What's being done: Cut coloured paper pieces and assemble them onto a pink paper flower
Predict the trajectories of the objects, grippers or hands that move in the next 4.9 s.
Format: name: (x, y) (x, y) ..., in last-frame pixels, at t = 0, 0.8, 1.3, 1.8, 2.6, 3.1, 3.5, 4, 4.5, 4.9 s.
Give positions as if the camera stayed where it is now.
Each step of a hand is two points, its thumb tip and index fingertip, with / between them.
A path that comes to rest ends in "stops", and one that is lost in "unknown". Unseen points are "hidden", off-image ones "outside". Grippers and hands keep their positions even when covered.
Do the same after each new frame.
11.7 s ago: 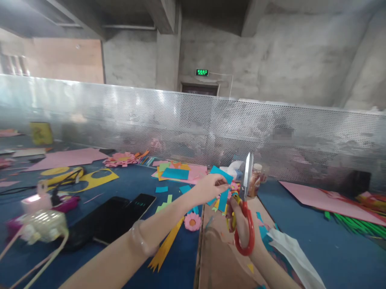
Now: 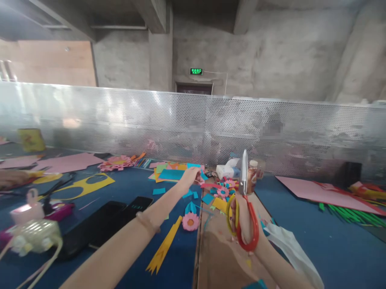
scissors with red and yellow handles: (244, 199) (247, 198) (247, 202) (247, 219) (246, 212) stops
blue paper piece: (194, 167) (197, 177) stops
thin blue paper strip: hidden hidden hidden hidden (209, 221) (207, 219) (209, 213) stops
left hand: (201, 166)/(203, 173) (203, 214)/(203, 212) (206, 200)/(207, 202) (204, 204)/(202, 203) (206, 223)/(208, 229) (204, 227)/(204, 226) (208, 216)/(204, 217) (209, 215)/(204, 215) stops
right hand: (227, 208)/(225, 205) (242, 194)/(244, 204) (249, 200)/(249, 204) (246, 212)/(247, 213) (216, 227)/(219, 233) (214, 222)/(214, 225) (212, 208)/(214, 216) stops

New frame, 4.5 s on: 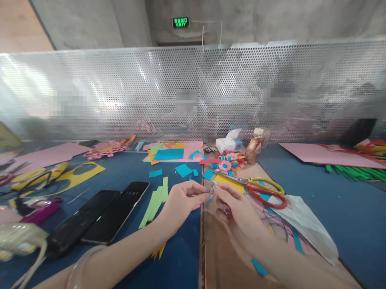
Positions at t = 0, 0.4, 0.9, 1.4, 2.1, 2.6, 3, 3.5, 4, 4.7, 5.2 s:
thin blue paper strip: (211, 193) (211, 191) (191, 177) (190, 185) hidden hidden hidden (179, 176) (152, 200) (157, 213) (157, 215)
thin blue paper strip: (210, 198) (210, 198) (210, 198) (210, 198) (210, 198) (204, 201) (198, 203) (191, 207) (164, 225) (160, 207) (159, 209)
left hand: (212, 194)/(206, 195) (212, 194)/(207, 194) (192, 176)/(183, 170) (191, 184)/(183, 180) (191, 187)/(184, 181) (191, 188)/(184, 184) (189, 182)/(183, 178) (176, 180)/(176, 175) (154, 211)/(151, 211) (159, 220)/(166, 220) (159, 229)/(165, 224)
right hand: (216, 186)/(218, 192) (215, 187)/(217, 193) (223, 181)/(223, 184) (225, 183)/(222, 184) (218, 190)/(214, 189) (213, 196)/(214, 197) (215, 194)/(213, 198) (191, 192)/(196, 196) (167, 209)/(173, 212) (168, 191)/(170, 195) (167, 192)/(169, 196)

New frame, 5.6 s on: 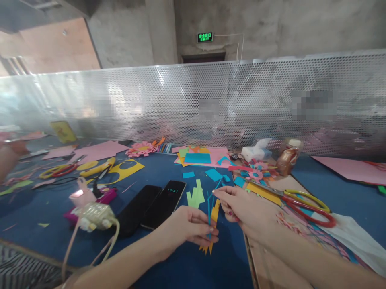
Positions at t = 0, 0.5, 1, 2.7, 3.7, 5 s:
thin blue paper strip: (209, 212) (203, 202) (206, 207) hidden (197, 206) hidden
thin blue paper strip: (212, 209) (210, 207) (211, 208) hidden (202, 207) (200, 211)
left hand: (215, 229)/(216, 226) (211, 216)/(210, 214) (215, 223)/(216, 215) (191, 230)/(188, 240) (189, 239)/(197, 225) (190, 240)/(199, 225)
right hand: (214, 190)/(219, 196) (211, 209)/(214, 215) (211, 217)/(212, 222) unknown

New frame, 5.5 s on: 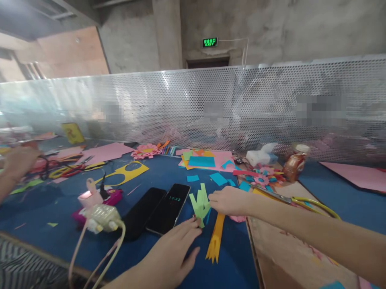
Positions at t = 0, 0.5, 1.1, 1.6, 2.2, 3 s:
thin blue paper strip: (208, 217) (208, 217) hidden hidden hidden (192, 275)
left hand: (194, 248)/(204, 233) (194, 244)/(206, 226) (211, 228)/(212, 208) (207, 231)/(209, 205) (197, 220)/(207, 207) (189, 213)/(211, 199)
right hand: (217, 205)/(217, 208) (215, 205)/(211, 204) (226, 211)/(217, 211) (229, 231)/(208, 213) (216, 246)/(203, 223) outside/(193, 247)

